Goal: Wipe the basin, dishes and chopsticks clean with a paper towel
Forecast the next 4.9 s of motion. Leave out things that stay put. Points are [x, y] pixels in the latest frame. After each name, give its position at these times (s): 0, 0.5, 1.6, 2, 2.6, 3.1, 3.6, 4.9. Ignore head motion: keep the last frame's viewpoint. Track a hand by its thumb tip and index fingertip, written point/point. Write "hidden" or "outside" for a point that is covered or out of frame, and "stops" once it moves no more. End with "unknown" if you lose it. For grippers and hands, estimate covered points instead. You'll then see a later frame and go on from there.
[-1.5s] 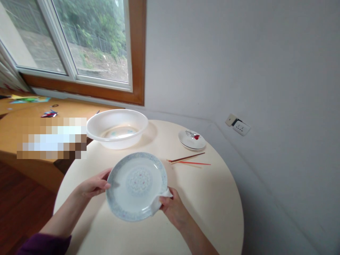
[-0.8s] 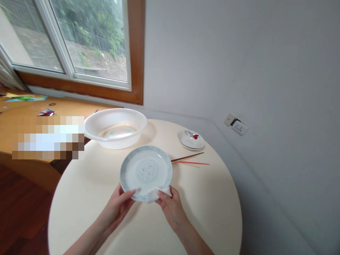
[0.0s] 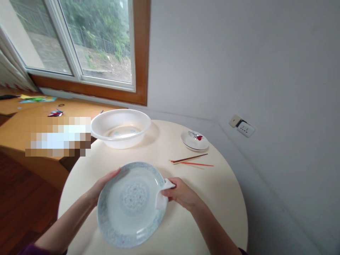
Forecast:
blue-patterned plate: [133, 203] [136, 213] [160, 142] stops
white paper towel: [163, 194] [151, 178] [178, 186] [186, 188] stops
left hand: [123, 169]/[132, 172] [131, 175]/[139, 182] [152, 139]/[153, 142] [154, 137]/[155, 139] [153, 137]/[155, 140] [153, 135]/[155, 141] [154, 136]/[154, 143] [153, 140]/[151, 144]
right hand: [160, 193]/[158, 189] [143, 176]/[148, 176] unknown

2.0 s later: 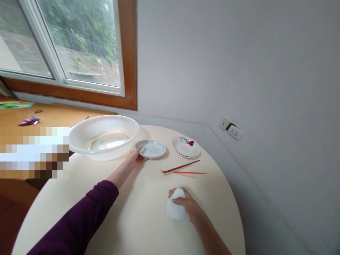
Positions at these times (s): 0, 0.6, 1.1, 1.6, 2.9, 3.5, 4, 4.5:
left hand: [142, 146]/[144, 148] [141, 146]/[144, 148] [142, 144]/[144, 150] [142, 145]/[143, 152] [142, 149]/[139, 154] [140, 149]/[138, 156] [139, 149]/[139, 155] [139, 152]/[140, 158]

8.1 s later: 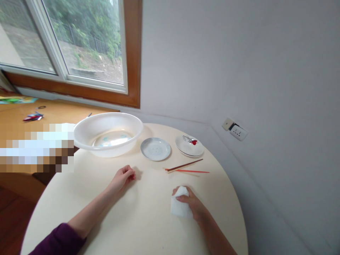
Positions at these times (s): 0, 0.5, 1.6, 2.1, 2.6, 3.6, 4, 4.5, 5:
white paper towel: [181, 203] [191, 165] [185, 145] [182, 146] [182, 149] stops
right hand: [176, 199]/[176, 191] [188, 160]/[188, 159] [183, 146]/[184, 145] [181, 146]/[182, 147] [180, 151]/[182, 151] [180, 150]/[182, 152] [182, 151]/[183, 152] [187, 153]/[183, 150] [186, 152]/[177, 147]

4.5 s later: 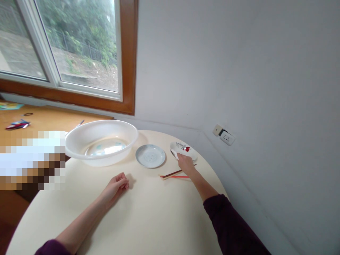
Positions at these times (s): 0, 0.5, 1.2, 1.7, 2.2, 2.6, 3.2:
white paper towel: [176, 156] [175, 156] [175, 153] [175, 153] [175, 154] [176, 154] [162, 169]
white dish with red flowers: [184, 151] [184, 151] [184, 152] [184, 151] [184, 151] [184, 150] [165, 154]
left hand: [131, 180]/[123, 183] [130, 180]/[123, 183] [130, 180]/[123, 183] [129, 181]/[123, 183] [130, 181]/[123, 183] [129, 181]/[123, 183] [128, 177]/[131, 178]
right hand: [181, 159]/[178, 156] [180, 158]/[172, 153] [176, 156]/[173, 156] [176, 156]/[173, 149] [176, 156]/[175, 153] [177, 154]/[176, 154] [162, 173]/[156, 170]

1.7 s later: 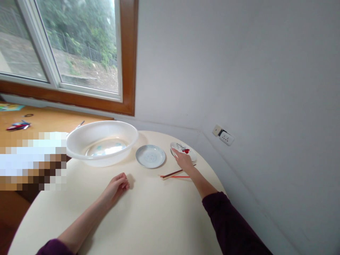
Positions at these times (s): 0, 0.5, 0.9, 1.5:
white paper towel: [175, 154] [175, 154] [176, 154] [161, 169]
white dish with red flowers: [183, 152] [183, 151] [184, 150] [165, 154]
left hand: [130, 181]/[123, 183] [130, 180]/[123, 183] [130, 181]/[124, 183] [128, 177]/[131, 178]
right hand: [176, 156]/[173, 149] [176, 156]/[175, 154] [177, 155]/[176, 154] [162, 173]/[156, 170]

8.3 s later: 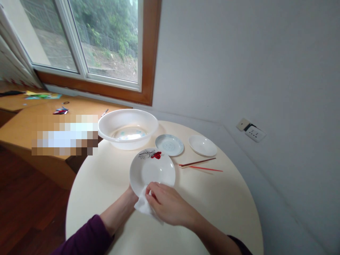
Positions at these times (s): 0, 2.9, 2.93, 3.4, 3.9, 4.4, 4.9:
white paper towel: [144, 203] [164, 167] [165, 167] [167, 175] [157, 191] [149, 198] [167, 183]
white dish with red flowers: hidden [156, 182] [156, 181] [149, 173] [145, 169] [147, 169] [148, 169]
right hand: [149, 195]/[147, 199] [155, 157]/[160, 155] [157, 156]/[162, 155] [166, 162]/[167, 167] [158, 171]/[155, 176] [148, 182]/[148, 179] [165, 172]/[165, 166]

